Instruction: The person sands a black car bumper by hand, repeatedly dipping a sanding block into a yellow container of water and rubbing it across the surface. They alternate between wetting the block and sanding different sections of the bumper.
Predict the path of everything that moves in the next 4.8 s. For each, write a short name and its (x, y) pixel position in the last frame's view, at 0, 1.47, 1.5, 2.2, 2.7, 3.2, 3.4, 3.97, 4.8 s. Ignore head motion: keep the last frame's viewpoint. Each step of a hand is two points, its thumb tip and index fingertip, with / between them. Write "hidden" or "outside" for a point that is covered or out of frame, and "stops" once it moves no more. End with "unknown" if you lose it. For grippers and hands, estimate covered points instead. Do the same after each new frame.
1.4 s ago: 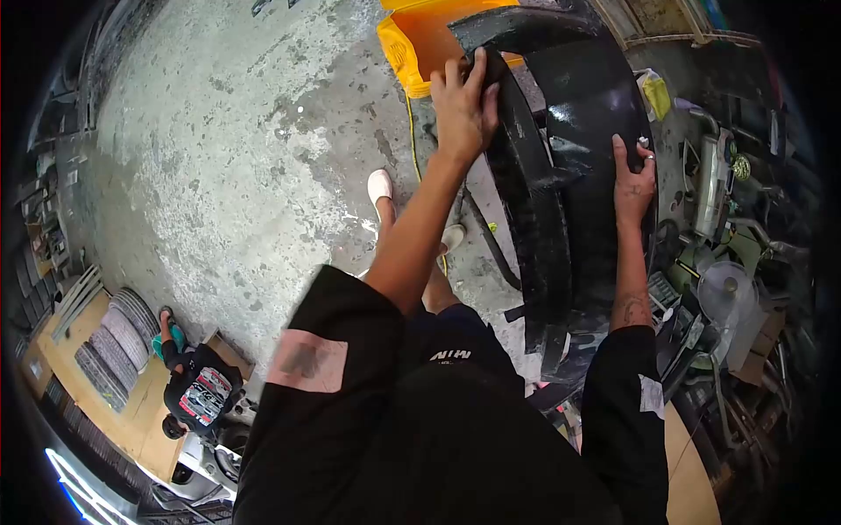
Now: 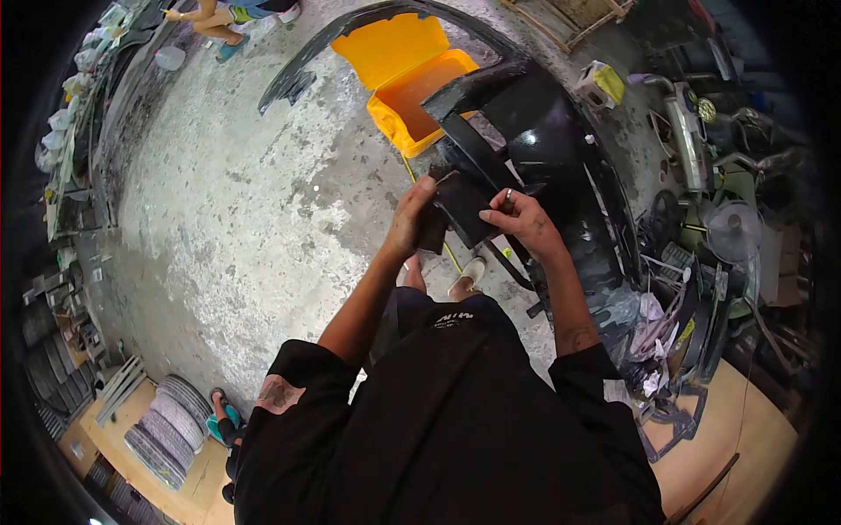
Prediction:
black sanding block wrapped in sandpaper: (453, 210) (460, 240) (459, 241) (444, 246) (446, 236) (472, 256) (489, 263) (457, 308) (440, 295)
left hand: (426, 179)/(453, 181) (462, 224)/(468, 192) (462, 224)/(469, 194) (443, 229)/(454, 203) (437, 214)/(450, 210) (482, 233)/(485, 201) (505, 242)/(501, 210) (461, 294)/(451, 276) (438, 279)/(431, 263)
right hand: (486, 209)/(493, 206) (490, 232)/(489, 218) (490, 232)/(489, 218) (467, 230)/(474, 211) (466, 236)/(470, 217) (478, 240)/(489, 213) (498, 247)/(504, 220) (601, 151)/(598, 139) (610, 193)/(609, 189)

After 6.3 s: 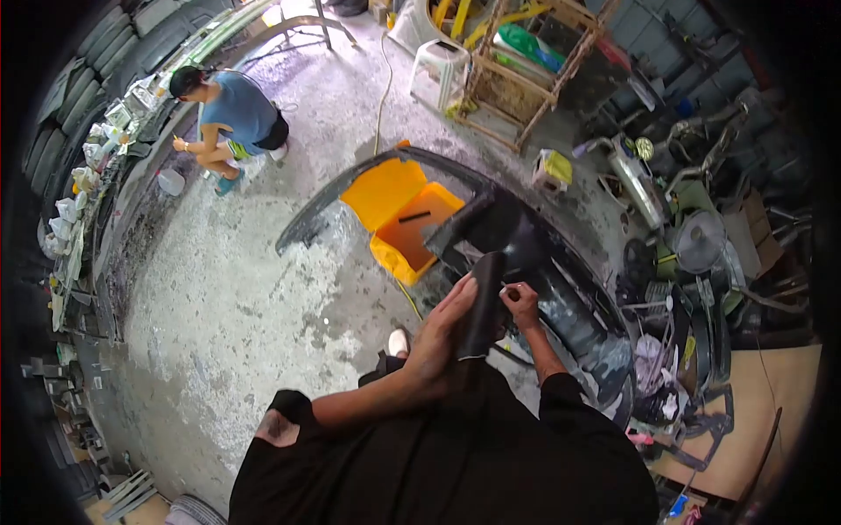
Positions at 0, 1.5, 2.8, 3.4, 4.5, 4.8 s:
black sanding block wrapped in sandpaper: (482, 304) (531, 330) hidden (477, 285) (477, 284) (472, 271)
left hand: (465, 282)/(485, 279) (523, 311)/(528, 317) (427, 234)/(428, 224) (477, 277)/(473, 257) (473, 281)/(460, 261) (476, 281)/(466, 261)
right hand: (504, 293)/(508, 290) (514, 230)/(536, 217) (526, 214)/(538, 224) (512, 244)/(535, 211) (511, 243)/(523, 208) (511, 243)/(523, 209)

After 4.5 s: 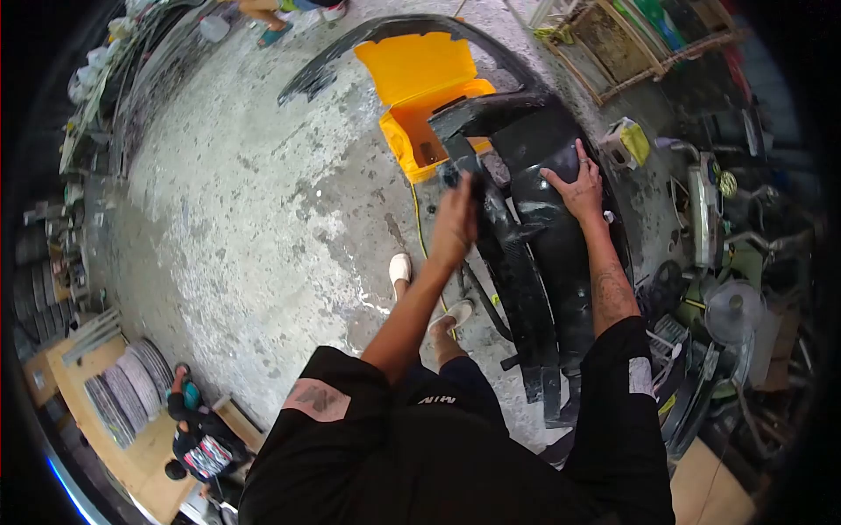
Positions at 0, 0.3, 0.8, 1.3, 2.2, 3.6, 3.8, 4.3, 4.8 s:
black sanding block wrapped in sandpaper: (469, 203) (469, 183) (470, 202) (427, 161) (453, 160) (456, 176) (449, 166) (470, 205) (451, 168)
left hand: (466, 198)/(456, 160) (471, 198)/(465, 163) (471, 208)/(465, 173) (437, 176)/(418, 145) (455, 179)/(466, 148) (453, 184)/(455, 154) (453, 184)/(455, 152) (464, 201)/(463, 173) (458, 179)/(451, 150)

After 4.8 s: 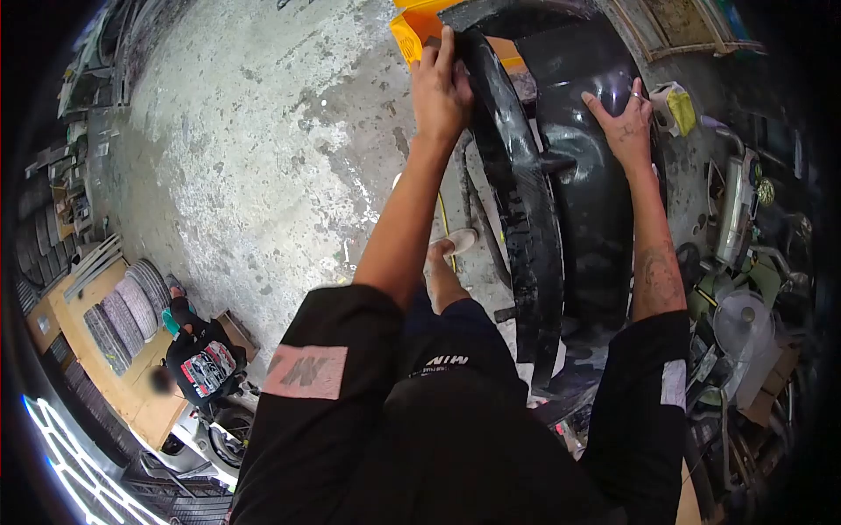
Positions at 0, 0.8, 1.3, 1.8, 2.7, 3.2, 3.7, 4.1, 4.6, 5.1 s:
black sanding block wrapped in sandpaper: (457, 63) (489, 107) (465, 65) (478, 103) (465, 97) (489, 19) (449, 27) outside outside outside
left hand: (466, 78)/(459, 39) (482, 104)/(477, 62) (469, 82)/(460, 39) (478, 108)/(473, 64) (467, 98)/(475, 55) (474, 38)/(514, 5) (458, 43)/(494, 10) outside (472, 44)/(474, 36) outside
right hand: (582, 100)/(641, 83) (584, 98)/(642, 81) (584, 98)/(641, 80) (584, 98)/(641, 81) (584, 99)/(641, 81) (590, 94)/(645, 78) (592, 97)/(641, 73) (595, 95)/(643, 73) (598, 99)/(641, 79) (609, 80)/(655, 93)

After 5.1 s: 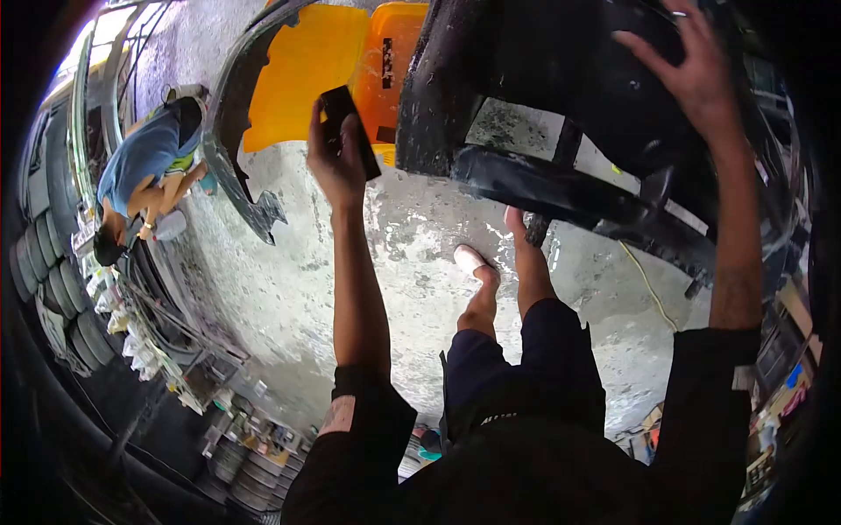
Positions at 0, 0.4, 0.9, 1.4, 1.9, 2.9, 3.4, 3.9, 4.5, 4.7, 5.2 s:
black sanding block wrapped in sandpaper: (348, 131) (468, 164) (460, 189) (453, 186) (447, 133) (404, 252) (461, 185) (455, 237) (452, 215) (448, 133) (318, 156)
left hand: (355, 117)/(325, 99) (478, 174)/(462, 132) (469, 186)/(458, 150) (466, 174)/(456, 135) (468, 157)/(464, 101) (417, 241)/(372, 205) (474, 194)/(468, 157) (470, 212)/(459, 181) (468, 197)/(456, 158) (477, 165)/(466, 118) (344, 155)/(284, 118)
right hand: (626, 35)/outside (609, 62)/(639, 1) (606, 56)/outside (606, 48)/outside (612, 55)/outside (573, 216)/(595, 139) (545, 203)/(567, 172) (543, 203)/(564, 166) (542, 203)/(565, 176) (541, 198)/(566, 168) (543, 204)/(563, 160)

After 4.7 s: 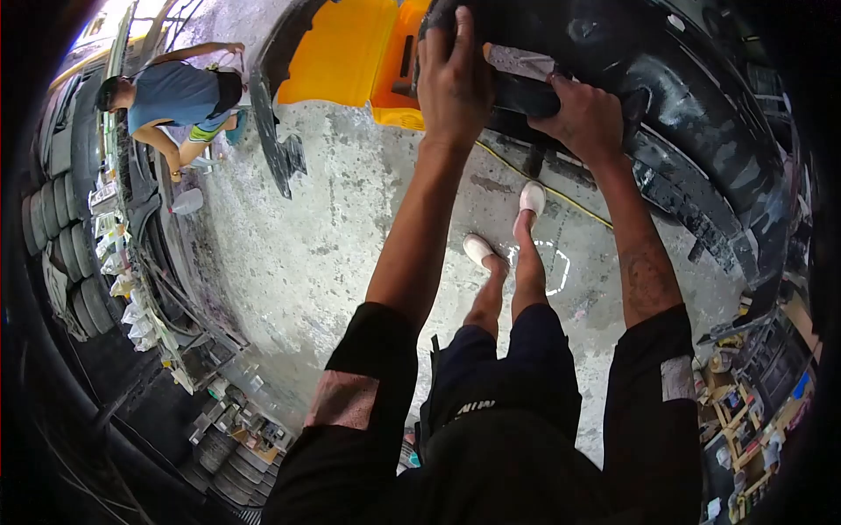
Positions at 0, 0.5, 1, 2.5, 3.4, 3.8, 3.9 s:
black sanding block wrapped in sandpaper: (451, 39) (360, 32) (427, 55) (489, 108) (438, 102) (478, 124) (496, 137)
left hand: (474, 69)/(462, 25) (378, 34)/(345, 5) (438, 55)/(428, 48) (500, 116)/(493, 72) (450, 105)/(422, 67) (483, 129)/(460, 89) (489, 134)/(464, 95)
right hand: (533, 118)/(551, 92) (535, 124)/(549, 86) (528, 113)/(555, 96) (535, 124)/(558, 100) (535, 122)/(549, 90) (548, 128)/(547, 90) (547, 127)/(547, 90)

